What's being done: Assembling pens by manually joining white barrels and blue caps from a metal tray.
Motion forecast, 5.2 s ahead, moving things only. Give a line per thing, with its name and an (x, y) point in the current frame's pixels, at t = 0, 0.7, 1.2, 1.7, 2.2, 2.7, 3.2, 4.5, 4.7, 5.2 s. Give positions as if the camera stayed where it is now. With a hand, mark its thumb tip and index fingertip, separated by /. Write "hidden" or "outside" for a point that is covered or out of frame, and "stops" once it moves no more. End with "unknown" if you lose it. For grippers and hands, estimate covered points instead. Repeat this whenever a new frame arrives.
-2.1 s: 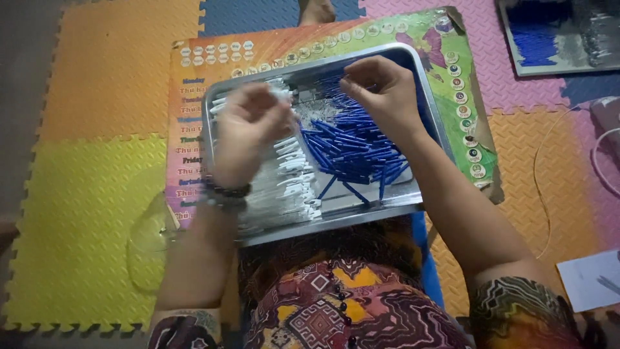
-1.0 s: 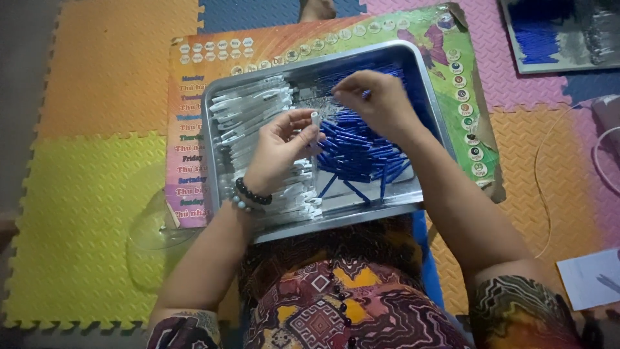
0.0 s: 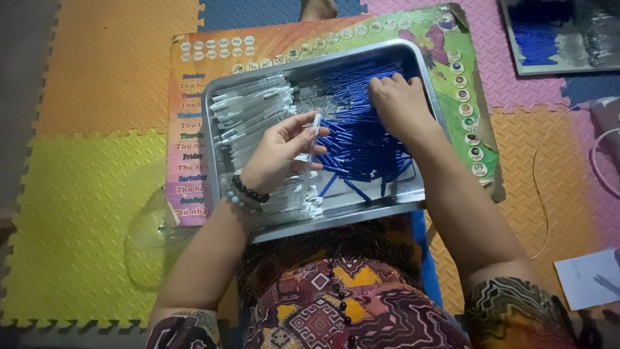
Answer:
white pen barrel: (314, 139) (316, 144) (316, 139) (305, 134) (313, 145) (321, 142) (325, 146) (323, 144) (324, 147) (325, 150)
left hand: (312, 128)/(316, 114) (315, 137)/(323, 118) (313, 128)/(316, 94) (299, 118)/(303, 100) (314, 135)/(322, 112) (319, 135)/(325, 112) (324, 142)/(333, 118) (320, 135)/(329, 122) (321, 136)/(330, 124) (323, 137)/(332, 126)
right hand: (377, 100)/(376, 95) (340, 102)/(340, 100) (338, 91)/(332, 62) (333, 121)/(330, 116) (335, 103)/(332, 99) (343, 94)/(344, 77) (339, 102)/(337, 84) (328, 114)/(324, 111) (329, 117)/(325, 114) (329, 118)/(332, 119)

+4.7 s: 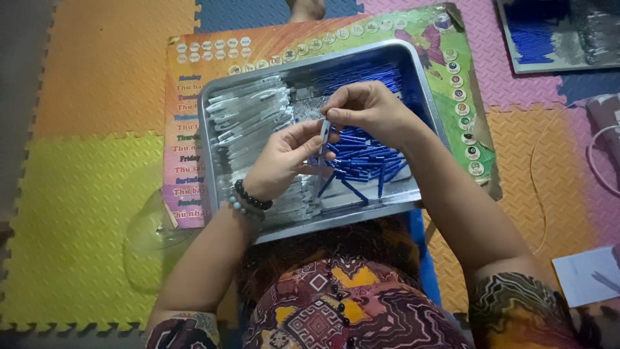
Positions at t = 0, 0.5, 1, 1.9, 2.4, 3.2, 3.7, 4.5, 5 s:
white pen barrel: (323, 147) (324, 150) (323, 154) (322, 158) (131, 133) hidden hidden hidden hidden
left hand: (319, 136)/(328, 124) (322, 137)/(330, 126) (321, 139)/(332, 128) (320, 142)/(330, 132) (135, 133)/(108, 98) (197, 114)/(197, 105) (255, 124)/(255, 120) (278, 102)/(269, 101) (286, 112)/(288, 110)
right hand: (327, 117)/(324, 114) (328, 118)/(330, 119) (331, 120)/(332, 120) (330, 128)/(327, 122) (339, 109)/(338, 105) (327, 113)/(331, 110) (331, 102)/(328, 92) (338, 108)/(330, 68) (335, 94)/(333, 61)

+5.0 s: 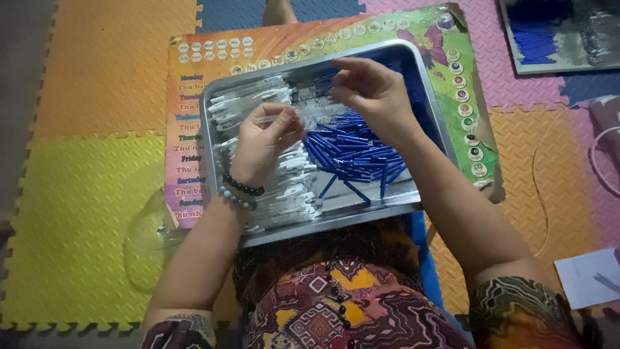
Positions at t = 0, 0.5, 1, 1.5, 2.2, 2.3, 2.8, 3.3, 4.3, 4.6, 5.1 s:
white pen barrel: (289, 114) (294, 103) (300, 100) (312, 110) (303, 127) (303, 127) (298, 121) (305, 136) (301, 126) (302, 127) (309, 131)
thin blue pen rod: hidden hidden hidden hidden hidden (351, 85) (350, 86) (341, 101) hidden hidden hidden
left hand: (287, 113)/(289, 111) (271, 105)/(276, 103) (282, 109)/(284, 104) (312, 125)/(313, 109) (304, 134)/(308, 115) (305, 134)/(311, 115) (300, 129)/(303, 110) (309, 145)/(318, 128) (303, 135)/(308, 114) (304, 137)/(311, 117) (309, 143)/(317, 121)
right hand: (336, 95)/(333, 62) (340, 86)/(342, 73) (339, 90)/(341, 83) (360, 98)/(360, 97) (364, 72)/(361, 70) (361, 80)/(358, 77) (364, 78)/(361, 76) (363, 78)/(367, 55) (340, 93)/(339, 85) (335, 98)/(333, 91) (338, 91)/(340, 80)

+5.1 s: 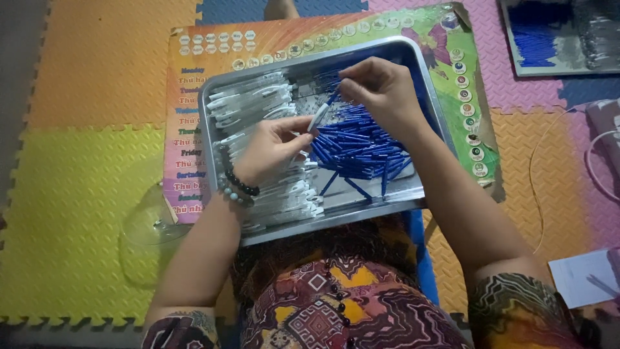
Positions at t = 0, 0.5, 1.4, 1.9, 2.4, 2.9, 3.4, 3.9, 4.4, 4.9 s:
white pen barrel: (310, 129) (313, 126) (256, 111) (126, 190) hidden hidden hidden hidden hidden hidden
white pen barrel: hidden hidden hidden hidden hidden hidden (279, 94) (288, 95) (296, 97) (310, 94)
left hand: (310, 141)/(318, 119) (312, 140)/(320, 117) (267, 112)/(267, 94) (133, 192)/(127, 195) (175, 111)/(167, 105) (252, 132)/(257, 125) (267, 95)/(259, 89) (272, 100)/(271, 97) (279, 102)/(283, 102) (291, 106)/(290, 103)
right hand: (341, 88)/(343, 77) (336, 94)/(332, 89) (339, 97)/(338, 94) (334, 116)/(320, 113) (321, 115)/(330, 111) (336, 102)/(330, 91) (339, 83)/(348, 78) (336, 89)/(348, 84) (338, 89)/(344, 82) (342, 81)/(343, 70)

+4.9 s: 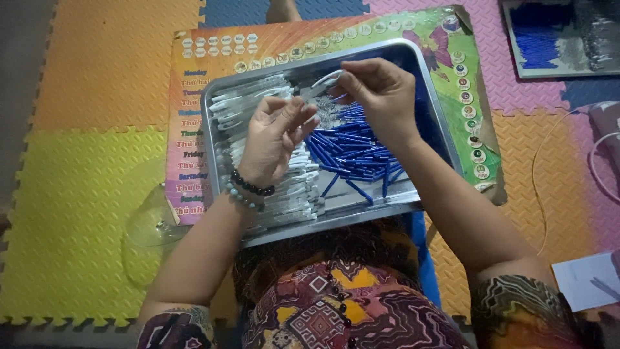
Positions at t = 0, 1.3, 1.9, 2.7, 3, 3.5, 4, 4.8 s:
white pen barrel: (310, 93) (301, 123) (302, 125) (313, 137) (311, 134) (302, 119) (302, 125) (315, 130)
left hand: (291, 106)/(290, 102) (300, 120)/(302, 100) (303, 125)/(305, 102) (311, 145)/(323, 126) (309, 142)/(321, 117) (303, 121)/(302, 96) (301, 126)/(294, 80) (315, 142)/(317, 99)
right hand: (342, 81)/(343, 69) (366, 112)/(371, 110) (362, 79)/(359, 77) (334, 105)/(336, 103) (335, 93)/(329, 73) (322, 134)/(326, 128) (342, 94)/(339, 63) (344, 88)/(330, 67)

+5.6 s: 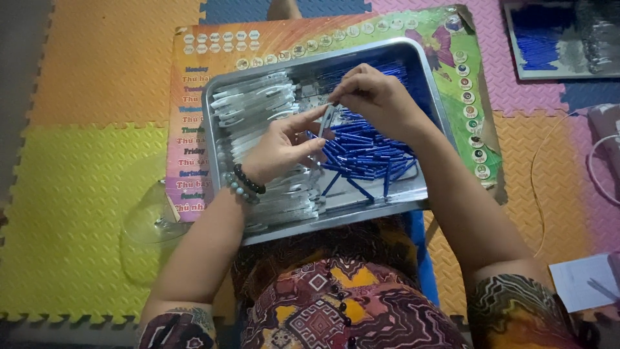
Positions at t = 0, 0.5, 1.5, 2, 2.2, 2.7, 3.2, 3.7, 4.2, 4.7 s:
white pen barrel: (322, 133) (326, 133) (326, 138) (326, 136) (326, 137) (323, 136) (122, 138) hidden hidden hidden
white pen barrel: hidden hidden hidden hidden hidden hidden hidden hidden (276, 118) (318, 119)
left hand: (321, 144)/(329, 105) (324, 146)/(331, 107) (326, 143)/(329, 112) (326, 140)/(329, 112) (325, 140)/(329, 113) (322, 136)/(327, 107) (124, 136)/(112, 118) (143, 143)/(131, 121) (271, 135)/(279, 116) (311, 139)/(317, 114)
right hand: (340, 102)/(335, 100) (344, 87)/(339, 67) (336, 93)/(335, 94) (336, 94)/(331, 94) (336, 97)/(330, 97) (336, 91)/(331, 90) (351, 110)/(349, 108) (353, 119)/(352, 115) (342, 92)/(338, 85) (337, 93)/(340, 84)

